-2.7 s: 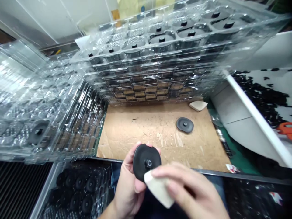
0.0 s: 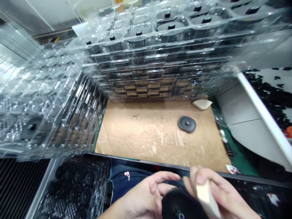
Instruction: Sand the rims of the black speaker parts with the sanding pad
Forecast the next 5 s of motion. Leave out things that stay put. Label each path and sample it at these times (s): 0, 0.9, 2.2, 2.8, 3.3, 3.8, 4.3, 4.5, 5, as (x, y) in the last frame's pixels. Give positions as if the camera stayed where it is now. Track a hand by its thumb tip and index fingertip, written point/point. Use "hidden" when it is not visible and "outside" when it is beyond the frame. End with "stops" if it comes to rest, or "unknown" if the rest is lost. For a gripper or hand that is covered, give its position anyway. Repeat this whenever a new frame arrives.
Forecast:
black oval speaker part: (181, 210) (145, 153) (151, 167) (154, 171) (146, 169) (139, 147) (150, 160) (152, 175) (153, 180)
cream triangular sanding pad: (208, 198) (174, 172) (164, 169) (185, 160) (163, 180) (168, 193) (149, 167) (150, 166) (150, 170)
left hand: (170, 211)/(172, 178) (135, 151)/(141, 142) (152, 172)/(149, 147) (150, 173)/(154, 150) (139, 171)/(147, 148) (131, 147)/(134, 132) (149, 162)/(149, 147) (150, 168)/(151, 149) (157, 176)/(159, 152)
right hand: (207, 182)/(196, 182) (175, 165)/(169, 160) (184, 191)/(168, 172) (190, 170)/(176, 157) (172, 175)/(155, 166) (168, 186)/(159, 185) (161, 171)/(145, 159) (154, 167)/(139, 162) (172, 177)/(148, 177)

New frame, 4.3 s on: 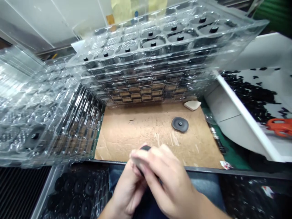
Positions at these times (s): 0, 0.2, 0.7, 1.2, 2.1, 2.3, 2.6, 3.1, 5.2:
black oval speaker part: (144, 159) (147, 172) (146, 176) (144, 177) (146, 179) (145, 189) (140, 162) (138, 158) outside
cream triangular sanding pad: (141, 163) (142, 163) (141, 166) (164, 141) (149, 167) (130, 166) (167, 201) (155, 169) (150, 142)
left hand: (143, 161)/(144, 147) (144, 165)/(146, 149) (149, 170)/(152, 150) (145, 179)/(147, 153) (142, 176)/(155, 162) (148, 171)/(151, 163) (129, 167)/(136, 146) (131, 161)/(134, 144) outside
right hand: (151, 165)/(137, 156) (146, 163)/(133, 159) (159, 169)/(140, 172) (166, 141)/(157, 137) (161, 168)/(142, 172) (150, 177)/(133, 175) (167, 192)/(158, 191) (153, 160)/(143, 161) unknown

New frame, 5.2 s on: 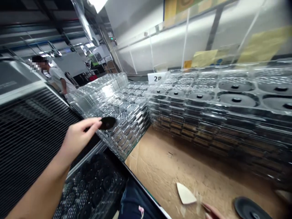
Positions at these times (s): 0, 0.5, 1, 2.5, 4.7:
cream triangular sanding pad: (185, 194) (185, 194) (185, 194) (185, 194) (159, 184)

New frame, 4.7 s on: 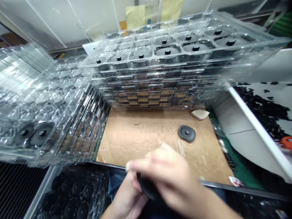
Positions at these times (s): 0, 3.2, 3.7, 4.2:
cream triangular sanding pad: (130, 165) (156, 163) (174, 166) (145, 168)
black oval speaker part: hidden (156, 172) (147, 159) (153, 166)
right hand: (150, 167)/(136, 165) (171, 175)/(154, 162) (177, 162)/(168, 153) (163, 180)/(146, 168)

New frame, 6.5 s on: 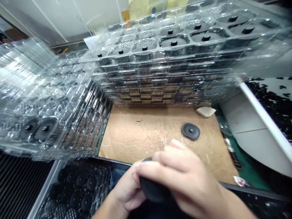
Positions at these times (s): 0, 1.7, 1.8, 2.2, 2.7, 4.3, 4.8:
cream triangular sanding pad: hidden (147, 166) (154, 163) (169, 157) (175, 157) (166, 159) (165, 163)
black oval speaker part: hidden (152, 170) (151, 167) (150, 156) (149, 152) (161, 178) hidden
right hand: (164, 174)/(148, 173) (161, 165)/(146, 170) (166, 165)/(147, 165) (171, 153)/(165, 151) (174, 154)/(170, 148) (172, 155)/(165, 151) (173, 175)/(153, 172)

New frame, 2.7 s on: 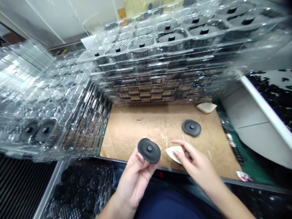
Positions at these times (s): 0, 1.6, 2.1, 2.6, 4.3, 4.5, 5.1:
cream triangular sanding pad: (175, 154) (167, 156) (165, 159) hidden (150, 170) (173, 145) (164, 173)
black oval speaker part: (149, 150) (161, 175) hidden hidden hidden (150, 171) (140, 162)
left hand: (143, 150)/(146, 140) (163, 171)/(169, 160) unknown
right hand: (174, 151)/(170, 146) (173, 152)/(166, 149) (173, 171)/(153, 170) (174, 169)/(151, 168) (166, 173)/(147, 169) (174, 147)/(166, 142) (164, 169)/(158, 165)

